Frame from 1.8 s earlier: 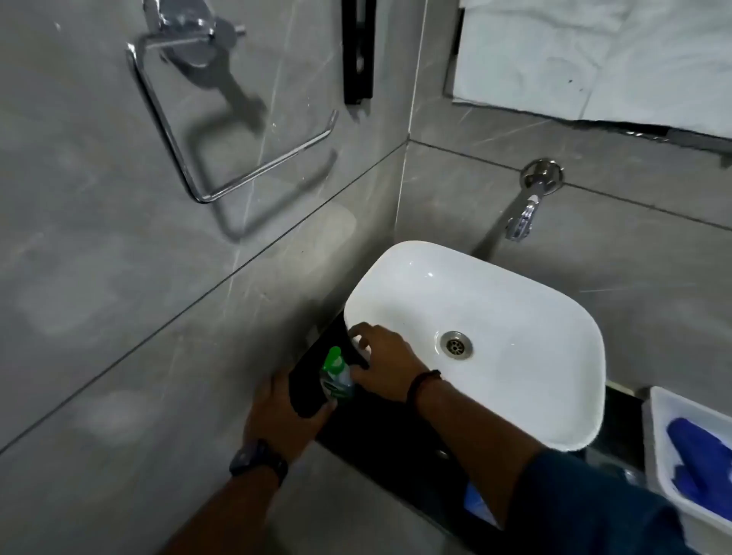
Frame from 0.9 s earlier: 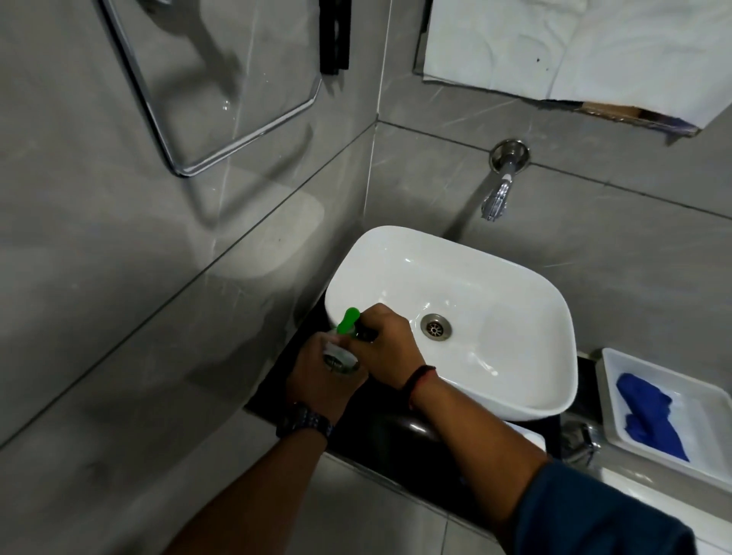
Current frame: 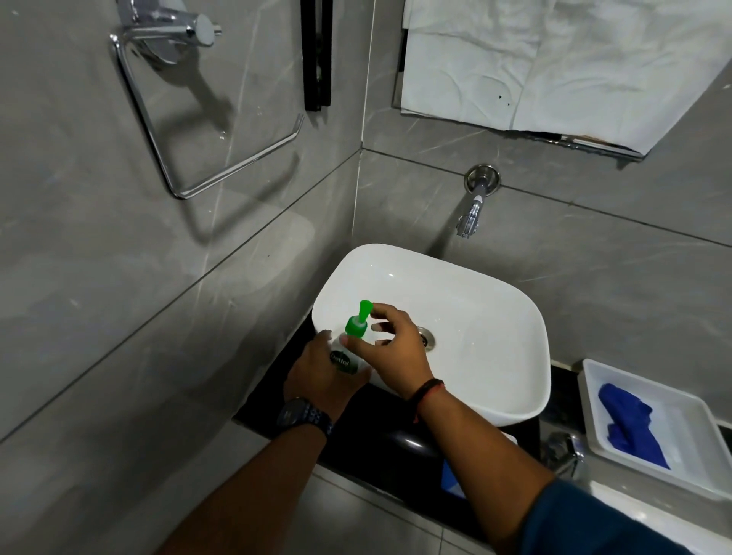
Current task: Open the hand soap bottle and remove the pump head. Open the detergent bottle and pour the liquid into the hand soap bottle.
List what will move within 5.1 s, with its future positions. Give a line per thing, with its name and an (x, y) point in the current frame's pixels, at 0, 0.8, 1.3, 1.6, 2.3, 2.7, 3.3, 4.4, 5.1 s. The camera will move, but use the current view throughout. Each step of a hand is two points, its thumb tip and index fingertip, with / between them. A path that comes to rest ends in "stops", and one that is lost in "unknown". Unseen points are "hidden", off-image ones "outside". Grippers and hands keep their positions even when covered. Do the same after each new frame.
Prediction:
clear Dettol hand soap bottle: (345, 358) (344, 353) (343, 352) (345, 341) (331, 343) (303, 350) (304, 380) (307, 398) (307, 398)
green pump head with tube: (358, 322) (357, 315) (356, 311) (357, 302) (379, 263) (370, 294) (353, 408) (353, 418) (353, 418)
blue detergent bottle: (460, 475) (460, 475) (460, 475) (460, 475) (460, 475) (460, 475) (460, 475) (460, 475) (488, 461)
left hand: (375, 362)/(342, 339) (372, 358)/(337, 330) (372, 356)/(335, 329) (376, 351)/(340, 319) (355, 351)/(318, 324) (332, 368)/(293, 342) (327, 400)/(295, 365) (478, 438)/(442, 388) (508, 454)/(485, 438)
right hand: (346, 337)/(360, 313) (342, 326)/(376, 289) (345, 320)/(354, 315) (346, 314)/(356, 301) (368, 272)/(392, 258) (362, 311)/(367, 289) (357, 412)/(356, 396) (551, 452)/(559, 427) (466, 472)/(491, 431)

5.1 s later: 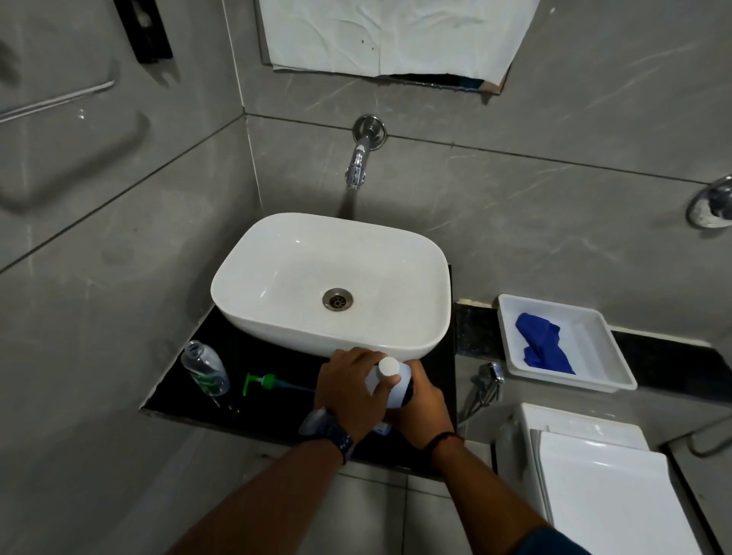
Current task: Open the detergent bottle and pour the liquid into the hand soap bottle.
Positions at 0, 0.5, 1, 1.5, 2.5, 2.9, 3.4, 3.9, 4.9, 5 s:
clear Dettol hand soap bottle: (207, 370) (207, 370) (207, 370) (207, 370) (204, 371) (210, 361) (282, 262) (399, 139) (402, 144) (398, 158)
blue detergent bottle: (390, 391) (390, 391) (392, 397) (403, 397) (397, 397) (387, 390) (419, 261) (598, 110) (588, 113) (578, 129)
small white screw cap: (389, 367) (394, 366) (384, 343) (347, 413) (337, 422) stops
left hand: (398, 377)/(380, 369) (399, 380)/(384, 340) (390, 358)/(375, 343) (353, 416)/(345, 411) (244, 380)/(193, 382) (238, 374)/(204, 348) (329, 285)/(274, 238) (447, 187)/(374, 116) (450, 195)/(375, 123) (444, 209)/(372, 138)
right hand: (371, 406)/(393, 365) (376, 408)/(394, 365) (382, 419)/(396, 369) (399, 421)/(411, 374) (384, 424)/(405, 373) (372, 413)/(396, 360) (402, 277)/(432, 215) (543, 146)/(594, 60) (538, 155)/(560, 46) (528, 172)/(550, 71)

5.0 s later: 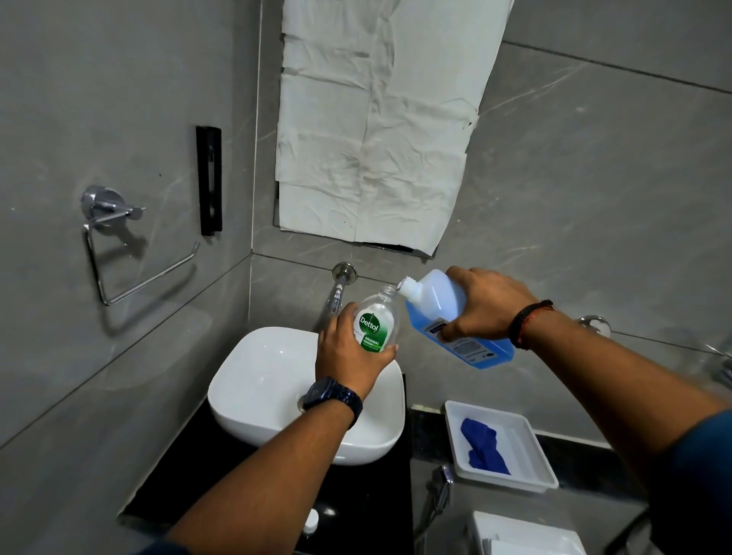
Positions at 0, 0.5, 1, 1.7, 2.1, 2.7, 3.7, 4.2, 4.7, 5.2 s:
clear Dettol hand soap bottle: (374, 323) (363, 352) (366, 362) (365, 366) (364, 370) (356, 384) stops
blue detergent bottle: (456, 320) (438, 344) (439, 352) (440, 355) (439, 359) (428, 370) stops
left hand: (398, 349)/(359, 307) (383, 376)/(349, 336) (384, 386)/(353, 347) (383, 389)/(352, 350) (383, 394)/(350, 354) (376, 408)/(340, 370) (376, 416)/(341, 380) stops
right hand: (437, 336)/(445, 288) (425, 362)/(426, 313) (426, 370)/(426, 322) (429, 371)/(426, 326) (427, 376)/(425, 329) (417, 388)/(414, 342) (416, 395)/(408, 350) stops

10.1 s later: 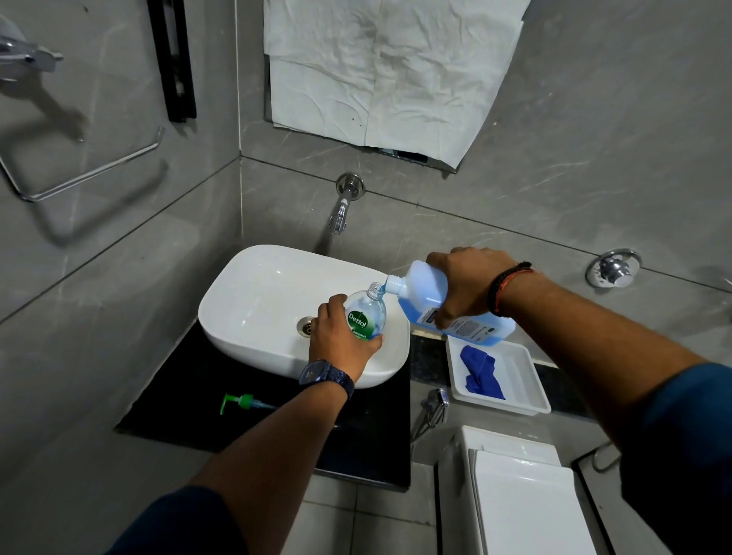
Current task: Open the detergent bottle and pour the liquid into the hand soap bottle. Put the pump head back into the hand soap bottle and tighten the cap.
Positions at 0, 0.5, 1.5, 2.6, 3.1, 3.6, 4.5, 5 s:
clear Dettol hand soap bottle: (364, 316) (350, 296) (196, 387) (193, 397) (188, 389) (227, 362) (267, 337) (266, 335)
green pump head with tube: (245, 402) (245, 402) (245, 402) (234, 396) (214, 337) (237, 264) (265, 298) (266, 295)
blue detergent bottle: (450, 303) (411, 311) (362, 404) (353, 404) stops
left hand: (385, 340)/(345, 301) (371, 318)/(330, 281) (225, 398)/(186, 377) (221, 405)/(185, 386) (218, 398)/(180, 375) (256, 377)/(216, 347) (294, 350)/(251, 312) (292, 349)/(254, 311)
right hand: (433, 323)/(429, 274) (395, 326)/(407, 282) (352, 424)/(368, 380) (242, 398)/(244, 387) (217, 332)/(223, 328) (240, 261)/(251, 249) (265, 304)/(270, 292) (255, 307)/(273, 289)

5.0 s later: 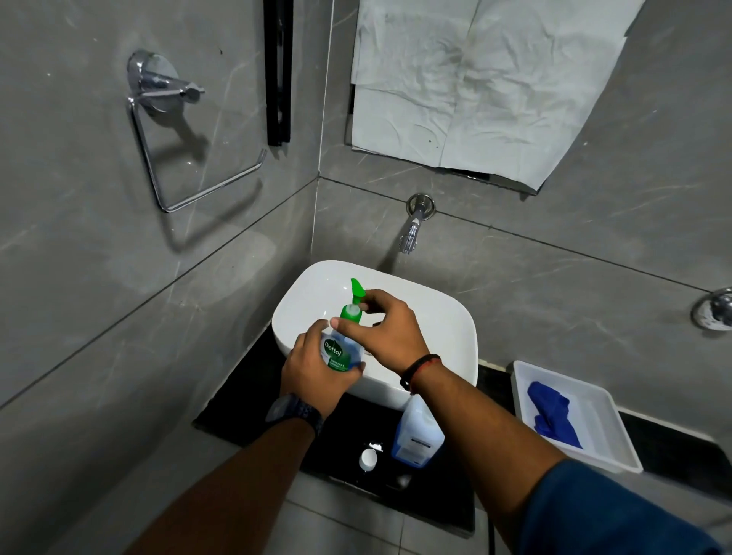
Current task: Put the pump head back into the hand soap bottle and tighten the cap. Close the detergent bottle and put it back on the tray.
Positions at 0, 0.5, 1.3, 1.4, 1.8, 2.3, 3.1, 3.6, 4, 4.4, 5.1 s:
clear Dettol hand soap bottle: (340, 349) (342, 343) (346, 337) (348, 337) (352, 337) (349, 339) (336, 347) (296, 356) (262, 383) (262, 392) (262, 392)
green pump head with tube: (352, 309) (356, 302) (358, 294) (360, 295) (364, 296) (359, 296) (341, 312) (299, 324) (262, 359) (258, 370) (258, 370)
left hand: (364, 366)/(330, 324) (368, 362)/(330, 315) (372, 357)/(331, 308) (374, 357)/(332, 307) (378, 357)/(340, 308) (374, 358)/(333, 309) (357, 365)/(318, 320) (319, 370)/(288, 339) (285, 399)/(258, 371) (291, 415)/(240, 383) (383, 469)/(376, 456)
right hand: (336, 320)/(352, 304) (337, 314)/(370, 272) (340, 308)/(379, 262) (342, 307)/(383, 262) (341, 310)/(370, 268) (348, 310)/(358, 286) (343, 303)/(335, 292) (313, 323)/(311, 295) (326, 403)/(325, 388) (340, 419)/(341, 406) (409, 455)/(431, 417)

